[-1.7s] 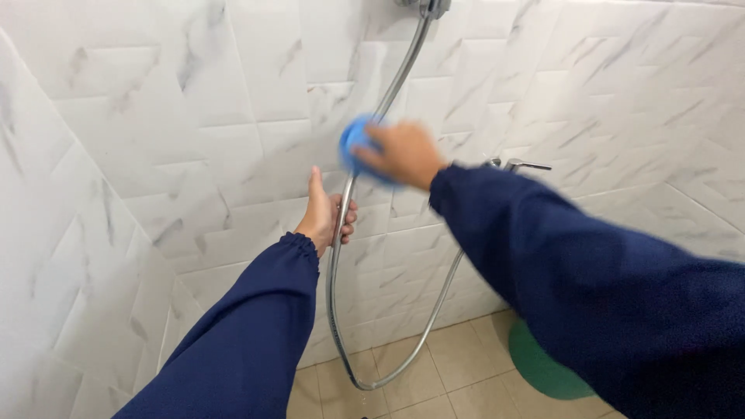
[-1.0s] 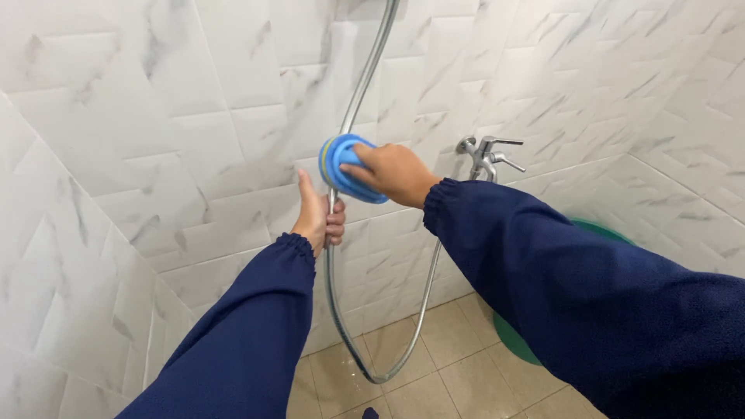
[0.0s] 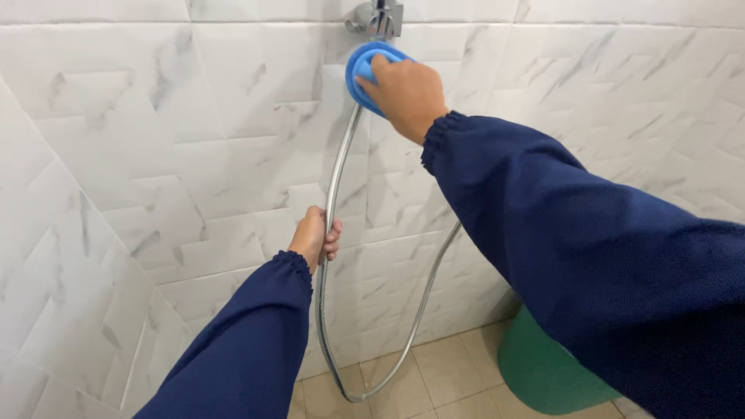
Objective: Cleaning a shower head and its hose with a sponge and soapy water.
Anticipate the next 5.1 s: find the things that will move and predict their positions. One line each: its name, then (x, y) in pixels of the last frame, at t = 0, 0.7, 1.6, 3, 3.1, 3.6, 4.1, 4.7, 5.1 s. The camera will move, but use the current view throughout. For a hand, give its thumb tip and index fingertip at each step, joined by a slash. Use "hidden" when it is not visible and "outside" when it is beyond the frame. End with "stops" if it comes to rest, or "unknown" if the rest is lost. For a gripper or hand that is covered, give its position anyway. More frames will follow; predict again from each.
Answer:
blue sponge scrubber with handle: (377, 79) (367, 142) (379, 122) (366, 169) (380, 130) (381, 145) (386, 168) (378, 200) (362, 208)
flexible metal shower hose: (320, 303) (328, 288) (315, 286) (327, 276) (325, 284) (327, 280) (330, 269) (345, 287) (345, 287)
left hand: (320, 210)/(335, 227) (316, 190)/(331, 205) (326, 187)/(330, 207) (329, 195)/(335, 216) (329, 199)/(334, 220) (331, 202)/(339, 222) (328, 166)/(359, 194) (357, 193)/(366, 195) (323, 206)/(360, 213)
right hand: (356, 86)/(379, 83) (376, 108)/(374, 117) (385, 113)/(383, 119) (369, 152)/(364, 165) (384, 119)/(376, 128) (384, 124)/(382, 140) (389, 147)/(377, 161) (388, 191)/(374, 198) (370, 198)/(355, 204)

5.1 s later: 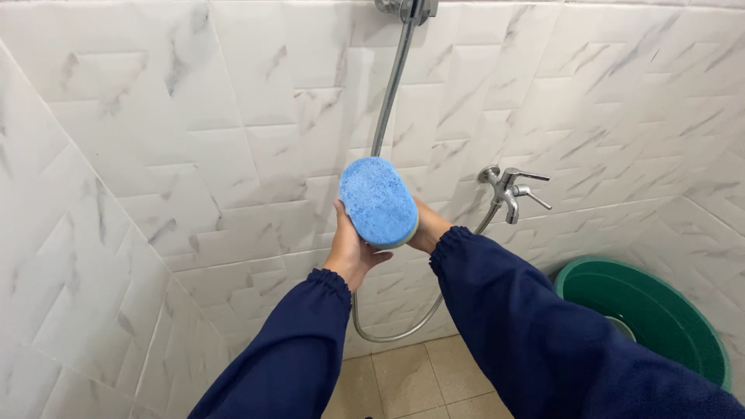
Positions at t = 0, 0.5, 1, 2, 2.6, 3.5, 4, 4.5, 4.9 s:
blue sponge scrubber with handle: (378, 203) (336, 201) (381, 96) (381, 93) (386, 83) (381, 191) (430, 120) (386, 122) (385, 132)
flexible metal shower hose: (356, 317) (356, 317) (362, 290) (389, 311) (396, 315) (398, 316) (397, 318) (405, 320) (397, 317)
left hand: (337, 200)/(376, 207) (291, 186)/(335, 185) (365, 77)/(360, 83) (363, 69)/(365, 92) (366, 64)/(367, 82) (358, 158)/(368, 176) (424, 85)/(412, 94) (372, 88)/(367, 112) (374, 104)/(368, 119)
right hand: (388, 192)/(372, 197) (373, 162)/(385, 151) (361, 219)/(361, 228) (370, 234)/(376, 245) (376, 250)/(380, 258) (383, 252)/(387, 261) (378, 254)/(382, 264) (386, 252)/(389, 262) (379, 256)/(383, 266)

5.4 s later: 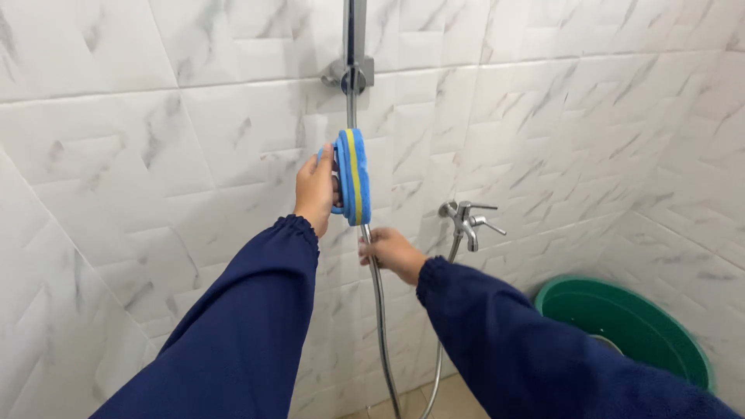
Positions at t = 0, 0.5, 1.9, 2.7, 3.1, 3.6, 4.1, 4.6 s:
blue sponge scrubber with handle: (350, 177) (334, 169) (398, 132) (403, 110) (408, 108) (412, 113) (457, 190) (512, 277)
chrome handheld shower head: (355, 23) (355, 23) (355, 23) outside outside outside (427, 48) (509, 225)
flexible metal shower hose: (382, 332) (337, 303) (337, 303) (337, 303) (337, 303) (348, 241) (365, 301) (412, 369)
left hand: (326, 145)/(337, 167) (299, 145)/(322, 157) (368, 88)/(328, 85) outside outside outside (428, 97)/(427, 103) (479, 254)/(467, 247)
right hand: (360, 248)/(359, 245) (356, 166)/(342, 179) (428, 100)/(394, 124) (432, 73)/(422, 104) (440, 71)/(431, 108) (444, 79)/(434, 112) (481, 148)/(481, 169) (518, 224)/(501, 231)

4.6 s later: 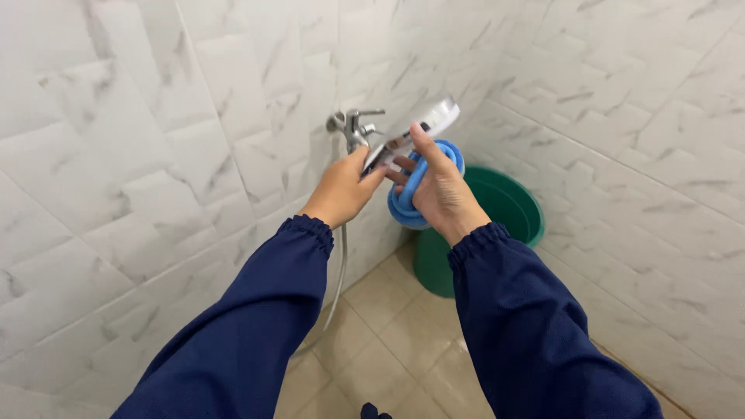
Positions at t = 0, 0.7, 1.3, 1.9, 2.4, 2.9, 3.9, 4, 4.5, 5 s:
blue sponge scrubber with handle: (421, 186) (478, 216) (454, 208) (433, 229) (442, 235) (453, 236) (463, 236) (458, 227) (437, 233) (459, 229)
chrome handheld shower head: (413, 130) (392, 190) (420, 223) (423, 248) (410, 229) (411, 228) (415, 245) (428, 252) (425, 262) (434, 261)
flexible metal shower hose: (338, 297) (349, 323) (257, 327) (248, 327) (223, 333) (232, 354) (224, 350) stops
left hand: (384, 169)/(370, 165) (367, 221)/(355, 222) (394, 243)/(387, 240) (391, 247)/(385, 245) (389, 248)/(381, 244) (382, 251)/(375, 253) (380, 264)/(374, 261) (392, 270)/(384, 265) (387, 272)/(379, 267) (391, 278)/(385, 274)
right hand: (421, 128)/(402, 140) (483, 167)/(481, 198) (432, 184)/(464, 190) (405, 210)/(425, 199) (415, 226)/(428, 209) (429, 237)/(439, 217) (433, 219)/(445, 207) (430, 206)/(449, 199) (411, 210)/(438, 206) (422, 216)/(447, 211)

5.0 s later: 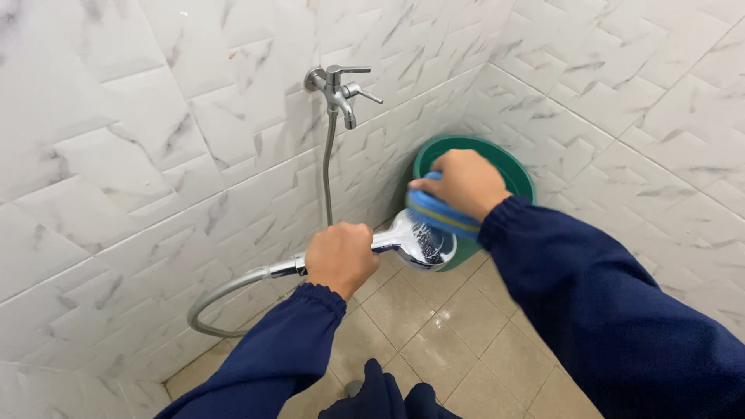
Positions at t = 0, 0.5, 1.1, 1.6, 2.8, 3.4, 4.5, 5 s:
blue sponge scrubber with handle: (442, 207) (420, 216) (451, 210) (422, 216) (426, 216) (444, 223) (425, 257) (465, 245)
chrome handheld shower head: (413, 240) (415, 247) (411, 228) (394, 204) (418, 246) (404, 205) (427, 209) (465, 203)
flexible metal shower hose: (193, 317) (196, 309) (201, 322) (204, 327) (203, 308) (213, 330) (252, 315) (319, 306)
left hand: (366, 254)/(360, 249) (371, 250)/(365, 244) (369, 245)/(364, 241) (361, 229)/(359, 225) (379, 247)/(374, 241) (371, 231)/(362, 228) (390, 239)/(378, 237) (382, 275)/(357, 279)
right hand: (404, 191)/(432, 186) (393, 195)/(422, 184) (428, 180)/(455, 190) (413, 186)/(444, 195) (405, 187)/(442, 190) (425, 196)/(456, 202) (436, 196)/(432, 198) (494, 183)/(488, 189)

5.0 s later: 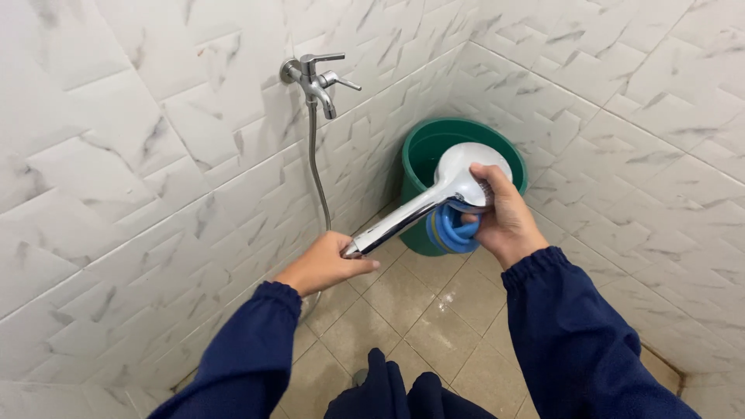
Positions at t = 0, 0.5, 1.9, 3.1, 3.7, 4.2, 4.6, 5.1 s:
blue sponge scrubber with handle: (455, 228) (492, 210) (463, 194) (424, 199) (450, 195) (399, 225) (411, 211) (433, 201)
chrome handheld shower head: (452, 186) (431, 175) (424, 209) (454, 157) (411, 204) (467, 177) (441, 149) (446, 115)
flexible metal shower hose: (314, 303) (315, 178) (300, 320) (294, 313) (289, 317) (293, 312) (311, 179) (342, 307)
left hand: (374, 266)/(351, 272) (361, 237)/(356, 240) (386, 247)/(377, 249) (372, 236)/(364, 239) (374, 237)/(366, 241) (381, 242)/(369, 243) (381, 223)/(369, 238) (385, 223)/(372, 242)
right hand: (478, 164)/(473, 170) (489, 171)/(489, 195) (449, 164)/(472, 174) (412, 177)/(432, 174) (435, 163)/(457, 172) (377, 207)/(398, 200) (415, 192)/(430, 179) (438, 184)/(444, 177)

